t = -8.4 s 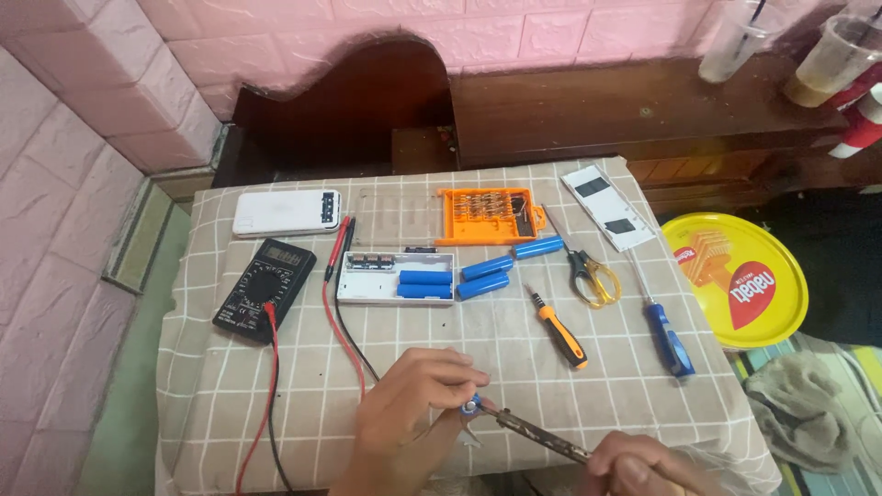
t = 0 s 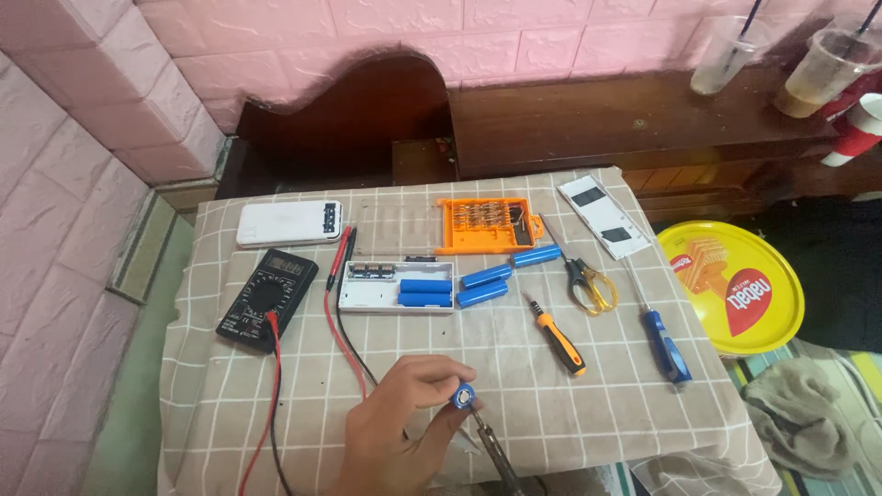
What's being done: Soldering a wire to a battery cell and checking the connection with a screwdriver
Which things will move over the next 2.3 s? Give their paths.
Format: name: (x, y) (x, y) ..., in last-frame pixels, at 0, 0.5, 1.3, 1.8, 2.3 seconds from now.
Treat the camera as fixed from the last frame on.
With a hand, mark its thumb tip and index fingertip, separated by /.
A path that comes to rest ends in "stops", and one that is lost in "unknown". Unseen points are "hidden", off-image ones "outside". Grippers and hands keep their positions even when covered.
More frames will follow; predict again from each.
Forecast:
blue cylindrical battery cell: (462, 395) (461, 392) (451, 368) (447, 373) (441, 373)
soldering iron with wooden handle: hidden hidden (568, 406) (612, 382) (588, 359)
left hand: (467, 396)/(455, 392) (475, 397)/(457, 385) (461, 379)/(462, 357) (461, 385)/(457, 356) (458, 390)/(447, 346)

